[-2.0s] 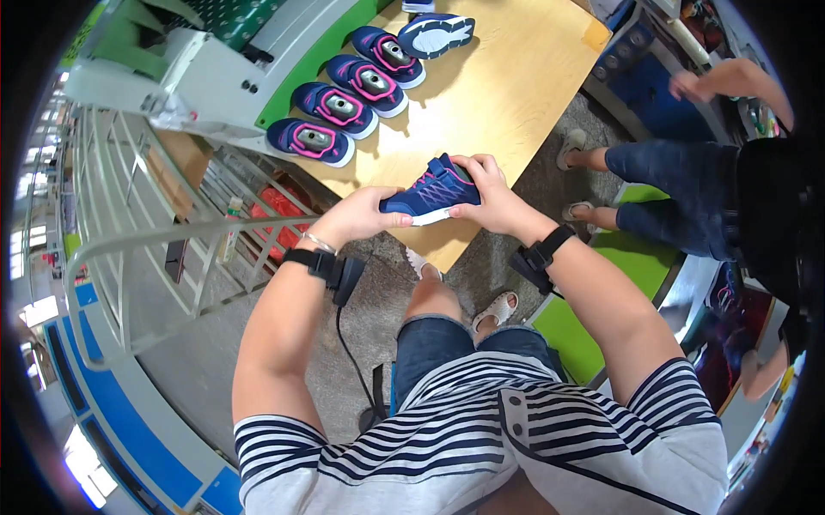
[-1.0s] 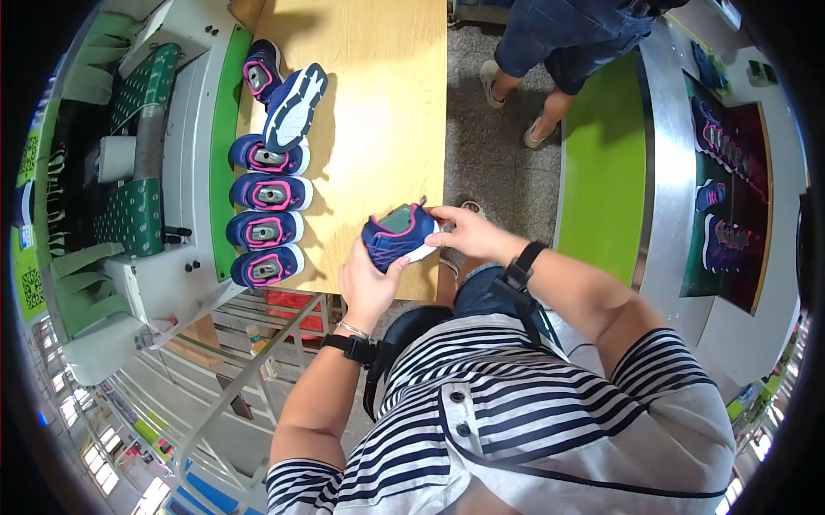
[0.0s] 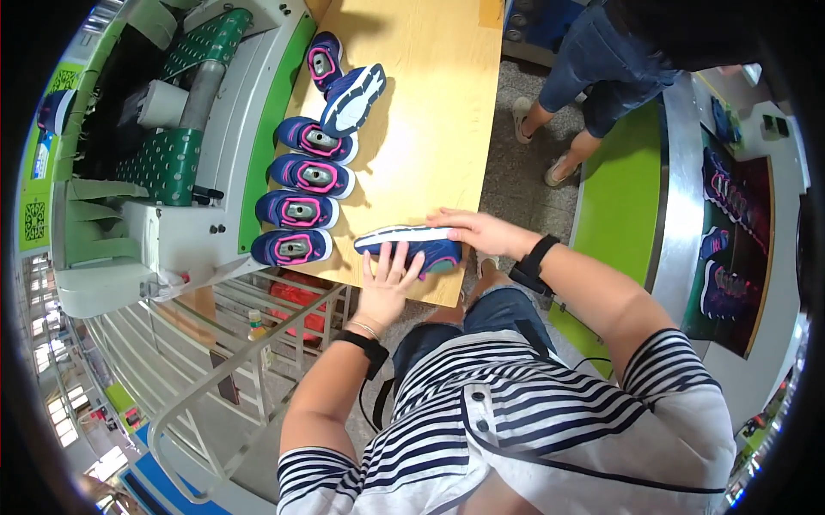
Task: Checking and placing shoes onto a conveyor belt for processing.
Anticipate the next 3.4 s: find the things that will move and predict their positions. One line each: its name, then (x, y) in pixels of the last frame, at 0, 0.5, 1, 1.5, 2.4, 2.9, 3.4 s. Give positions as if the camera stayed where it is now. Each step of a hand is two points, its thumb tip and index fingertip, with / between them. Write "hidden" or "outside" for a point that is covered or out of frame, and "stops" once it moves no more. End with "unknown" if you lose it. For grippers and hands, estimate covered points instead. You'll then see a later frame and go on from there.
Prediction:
navy sneaker with pink trim: (412, 248) (421, 252) (413, 238) (442, 154) (211, 25) hidden hidden
navy sneaker with pink trim: (352, 100) (352, 100) (352, 100) (352, 100) (352, 100) (352, 100) (440, 145)
navy sneaker with pink trim: hidden (347, 63) (347, 63) (347, 63) (138, 153) (126, 153) (113, 158)
left hand: (400, 279)/(420, 256) (417, 237)/(395, 229) (383, 213)/(386, 215) (325, 136)/(309, 126) (128, 175)/(136, 160) (131, 151)/(125, 150) (323, 137)/(279, 137)
right hand: (447, 235)/(429, 222) (432, 235)/(432, 229) (416, 223)/(412, 208) (453, 177)/(462, 140) (220, 20)/outside (300, 65)/(293, 60) (472, 174)/(471, 130)

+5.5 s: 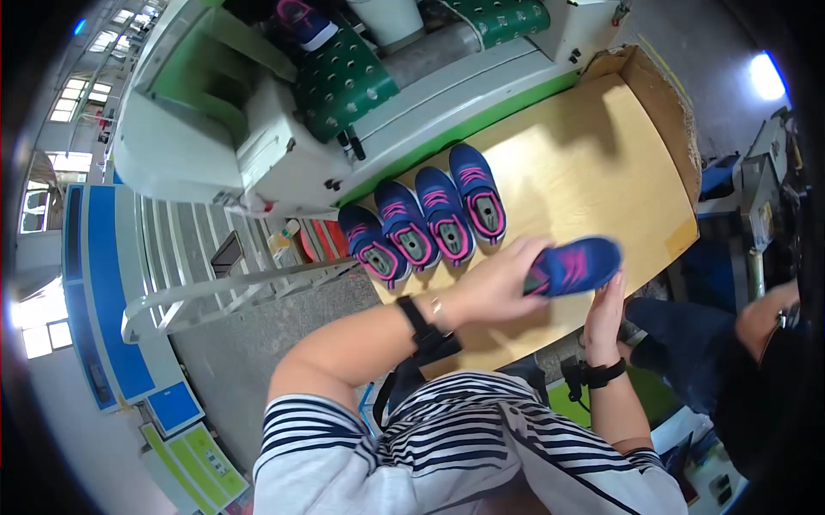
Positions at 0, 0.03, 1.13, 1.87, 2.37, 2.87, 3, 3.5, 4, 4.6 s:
navy sneaker with pink trim: (572, 268) (551, 285) hidden hidden (428, 317) stops
navy sneaker with pink trim: hidden hidden (572, 505) (572, 505) (593, 487) (478, 429) (480, 404) (479, 397) (502, 390) (451, 402)
left hand: (541, 290)/(540, 233) (524, 320)/(531, 262) (467, 334)/(477, 309) (393, 344)/(400, 331) (439, 403)/(439, 390) (494, 404)/(497, 397) (485, 377)/(487, 372) (479, 373)/(486, 367) (486, 364)/(508, 352) (437, 394)/(443, 374)
right hand: (607, 272)/(599, 253) (609, 274)/(598, 255) (478, 453)/(485, 449) (547, 482)/(543, 480) (597, 485)/(603, 489) (498, 430)/(516, 401) (475, 429)/(499, 400) (467, 422)/(493, 400) (510, 417)/(507, 390) (480, 416)/(473, 400)

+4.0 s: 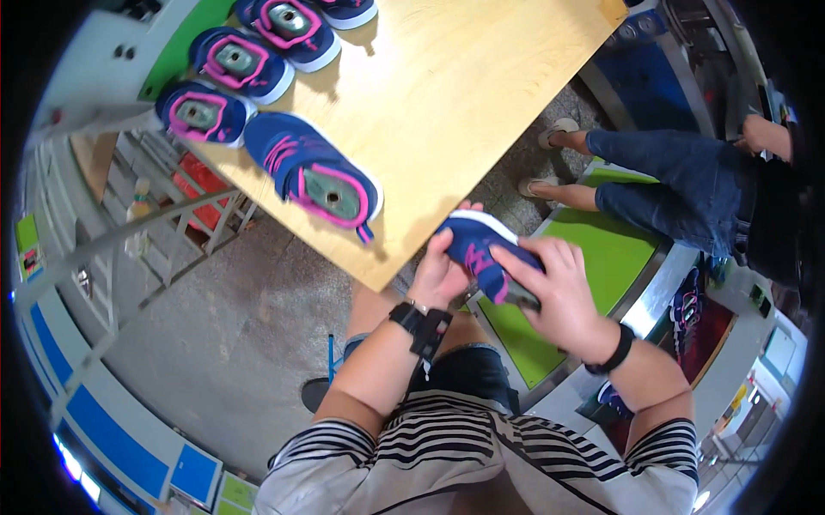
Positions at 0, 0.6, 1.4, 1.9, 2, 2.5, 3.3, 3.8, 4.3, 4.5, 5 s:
navy sneaker with pink trim: (346, 9) (346, 9) (346, 9) (346, 9) (346, 9) (346, 9) (346, 9) (346, 9) outside outside hidden
navy sneaker with pink trim: (490, 257) (418, 305) (364, 262) (395, 235) (390, 233) (378, 329) (465, 120) (476, 117) outside hidden hidden
left hand: (447, 229)/(470, 206) (389, 302)/(385, 266) (345, 279)/(337, 236) (384, 276)/(357, 227) (383, 276)/(352, 230) (342, 302)/(284, 287) (450, 111)/(433, 84) (455, 87)/(461, 87) outside unknown
right hand: (521, 295)/(499, 250) (476, 312)/(455, 284) (409, 275)/(371, 200) (422, 255)/(438, 184) (420, 252)/(434, 183) (516, 309)/(438, 244) (483, 115)/(496, 106) (496, 119)/(500, 111) outside (313, 13)/outside unknown

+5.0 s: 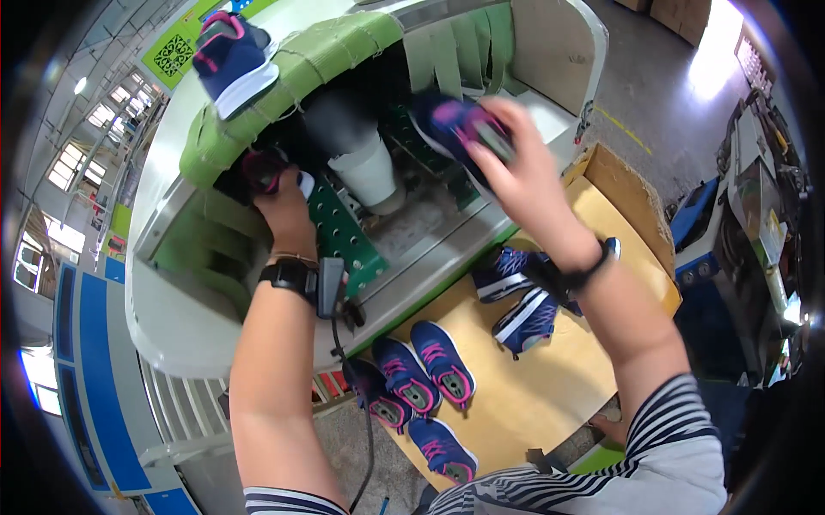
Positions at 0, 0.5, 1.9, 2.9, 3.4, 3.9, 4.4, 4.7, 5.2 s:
navy sneaker with pink trim: (464, 135) (419, 100) hidden hidden hidden hidden hidden hidden hidden
navy sneaker with pink trim: (508, 270) (508, 270) (508, 270) (514, 277) (535, 332) (386, 296) (294, 237) stops
navy sneaker with pink trim: (527, 321) (527, 321) (371, 328) (284, 165) (284, 165) (284, 165) (284, 165) (284, 165) hidden
navy sneaker with pink trim: (596, 264) (596, 264) (519, 332) (385, 92) (385, 92) (385, 92) hidden hidden hidden
navy sneaker with pink trim: hidden hidden hidden (580, 333) (576, 340) (563, 232) (412, 130) stops
left hand: (294, 166)/(270, 164) (379, 244)/(358, 206) (369, 347)/(355, 303) (504, 297)/(476, 260) (536, 369)/(515, 328) (395, 314)/(359, 265) (379, 280)/(327, 244) (446, 443)/(450, 423) (449, 431)/(453, 418)
right hand: (476, 150)/(489, 105) (528, 172)/(522, 163) (522, 363)/(561, 303) (558, 362)/(597, 324) (561, 377)/(591, 337) (585, 245)/(598, 211) (468, 211)/(474, 163) (543, 454)/(547, 421) (535, 426)/(542, 409)

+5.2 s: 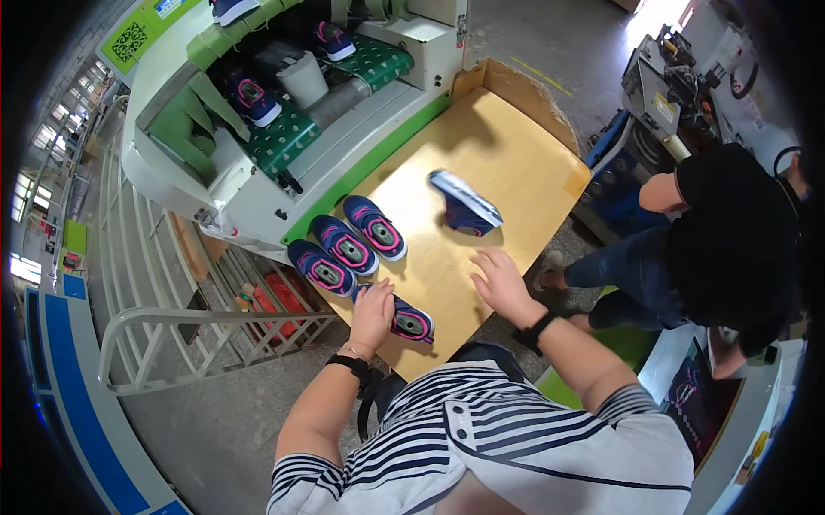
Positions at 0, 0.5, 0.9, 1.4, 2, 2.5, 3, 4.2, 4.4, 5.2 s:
navy sneaker with pink trim: (464, 203) (455, 199) (396, 198) (401, 204) stops
navy sneaker with pink trim: hidden hidden hidden hidden (616, 466) (616, 466) hidden (467, 387) (466, 392) (492, 361)
left hand: (392, 297)/(394, 287) (395, 298)/(389, 282) (431, 343)/(422, 323) (414, 334)/(413, 311) (446, 347)/(462, 333) (433, 356)/(438, 329) (389, 409)/(383, 399) (461, 366)/(463, 366) (457, 368)/(461, 368) (469, 353)/(480, 347)
right hand: (474, 279)/(475, 260) (462, 213)/(467, 188) (403, 225)/(415, 190) (514, 352)/(516, 344) (460, 479)/(459, 478) (543, 493)/(540, 491) (596, 484)/(589, 486) (472, 415)/(486, 385) (471, 416)/(484, 386) (507, 394)/(498, 366)

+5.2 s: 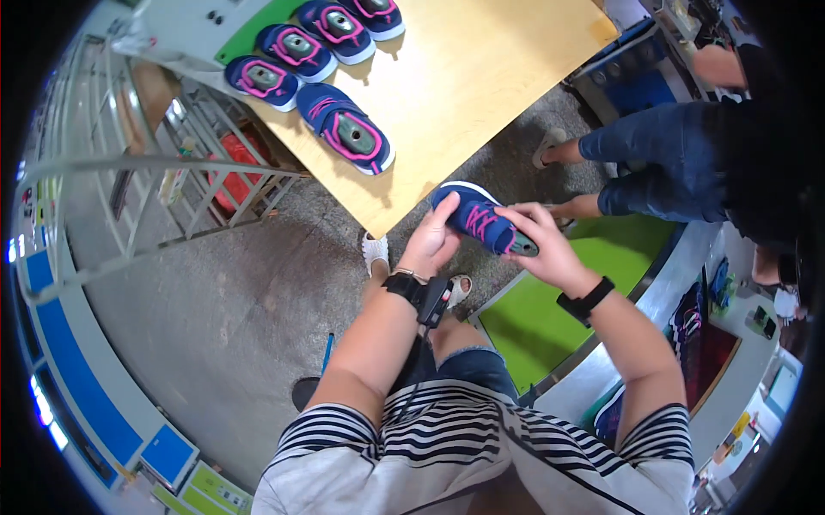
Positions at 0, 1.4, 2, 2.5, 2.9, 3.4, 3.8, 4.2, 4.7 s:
navy sneaker with pink trim: (346, 127) (346, 127) (346, 127) (346, 127) (346, 127) (346, 127) (327, 123) (402, 10) hidden
navy sneaker with pink trim: (483, 220) (390, 190) (398, 236) (383, 203) (388, 206) (332, 199) (177, 167) outside hidden
left hand: (454, 199)/(468, 193) (381, 227)/(356, 185) (385, 258)/(349, 211) (354, 195)/(338, 163) (366, 188)/(368, 182) (262, 166)/(278, 145) (202, 221)/(196, 173) (196, 23)/(219, 5) unknown
right hand: (506, 263)/(496, 216) (400, 219)/(407, 153) (451, 198)/(425, 177) (415, 179)/(416, 162) (399, 192)/(412, 182) (370, 184)/(362, 191) (317, 166)/(310, 110) outside unknown

